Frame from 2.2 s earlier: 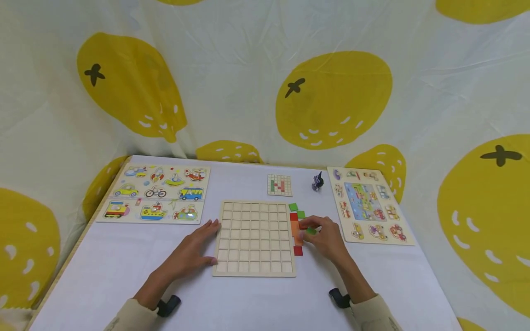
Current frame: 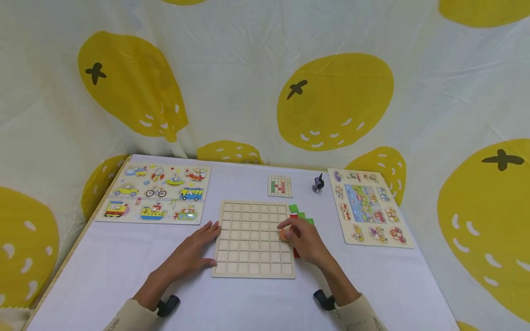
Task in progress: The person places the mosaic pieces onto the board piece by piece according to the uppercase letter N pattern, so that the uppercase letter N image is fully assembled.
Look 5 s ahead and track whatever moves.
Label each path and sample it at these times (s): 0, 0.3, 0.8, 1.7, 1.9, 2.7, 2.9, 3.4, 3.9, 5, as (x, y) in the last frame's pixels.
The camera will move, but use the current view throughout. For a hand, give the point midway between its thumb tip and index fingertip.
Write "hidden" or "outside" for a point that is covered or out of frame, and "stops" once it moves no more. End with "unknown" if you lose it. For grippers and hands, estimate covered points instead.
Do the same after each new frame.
orange square tile: (283, 234) (279, 229) (270, 227) (265, 226) stops
orange square tile: hidden hidden hidden hidden hidden (297, 234) (297, 234) (298, 237) (299, 239) (270, 235)
right hand: (287, 232) (283, 229) (275, 226) (269, 225) (270, 226) (302, 231) (303, 233) (303, 238) (302, 239) (276, 235)

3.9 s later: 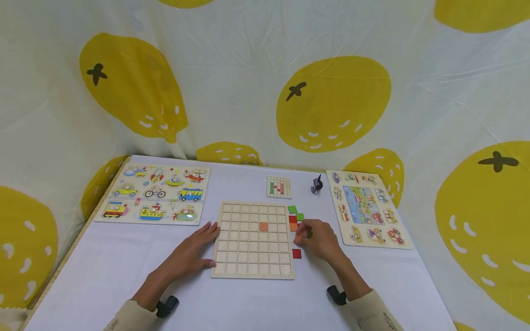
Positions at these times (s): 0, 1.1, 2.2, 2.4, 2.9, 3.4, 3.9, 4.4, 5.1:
orange square tile: (297, 240) (268, 236) (263, 236) stops
orange square tile: (293, 227) hidden hidden hidden (294, 227) (295, 231) (297, 239) (299, 242) (287, 241)
right hand: (301, 240) (275, 235) (275, 232) (286, 229) (297, 225) (298, 231) (300, 240) (302, 242) (295, 239)

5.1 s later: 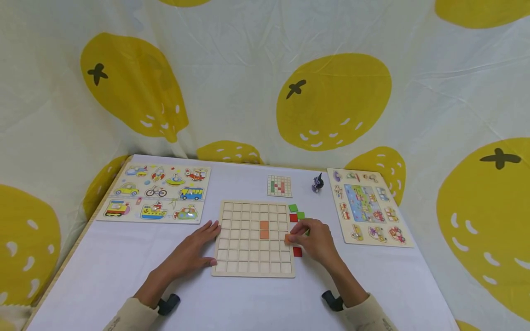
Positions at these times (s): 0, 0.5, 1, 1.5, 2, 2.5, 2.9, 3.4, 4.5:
orange square tile: (288, 239) (270, 245) (265, 245) stops
red square tile: (297, 252) (297, 252) (297, 252) (297, 252) (297, 252) (297, 252) (297, 252) (297, 251) (272, 254)
right hand: (295, 238) (276, 244) (270, 244) (273, 244) (293, 239) (302, 249) (301, 252) (302, 252) (280, 254)

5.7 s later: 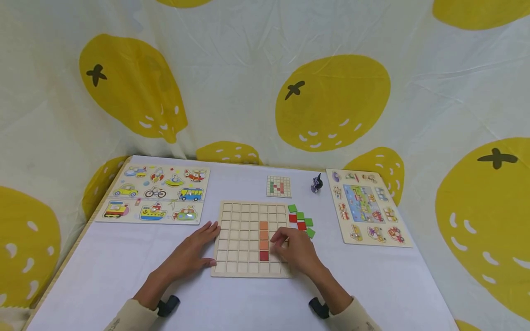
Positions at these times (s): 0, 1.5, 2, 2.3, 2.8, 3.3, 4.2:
red square tile: (301, 225) (301, 228) (299, 233) (297, 236) (279, 240) (262, 246) (254, 249)
right hand: (277, 247) (306, 230) (304, 233) (302, 235) (286, 239) (270, 246) (260, 250)

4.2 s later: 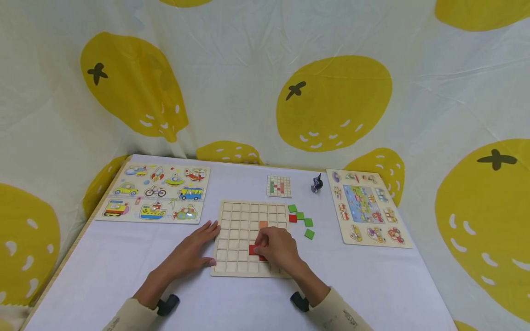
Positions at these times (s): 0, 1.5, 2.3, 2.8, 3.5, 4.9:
red square tile: (293, 218) hidden (293, 221) (295, 224) (278, 226) (244, 233)
right hand: (260, 250) (280, 228) (297, 222) (298, 227) (284, 225) (250, 232)

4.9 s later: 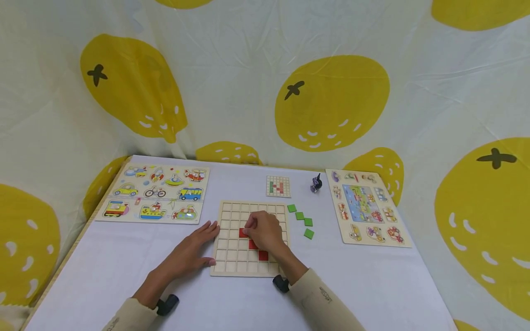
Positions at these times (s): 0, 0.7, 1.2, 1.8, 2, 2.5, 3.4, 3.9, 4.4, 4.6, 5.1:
green square tile: (291, 209) (291, 209) (292, 209) (292, 208) (291, 208) (292, 208) (272, 215) (252, 224) (240, 224) (238, 224) (234, 224)
right hand: (249, 231) (252, 231) (276, 215) (297, 210) (297, 209) (297, 209) (279, 213) (258, 223) (246, 224) (245, 223) (241, 223)

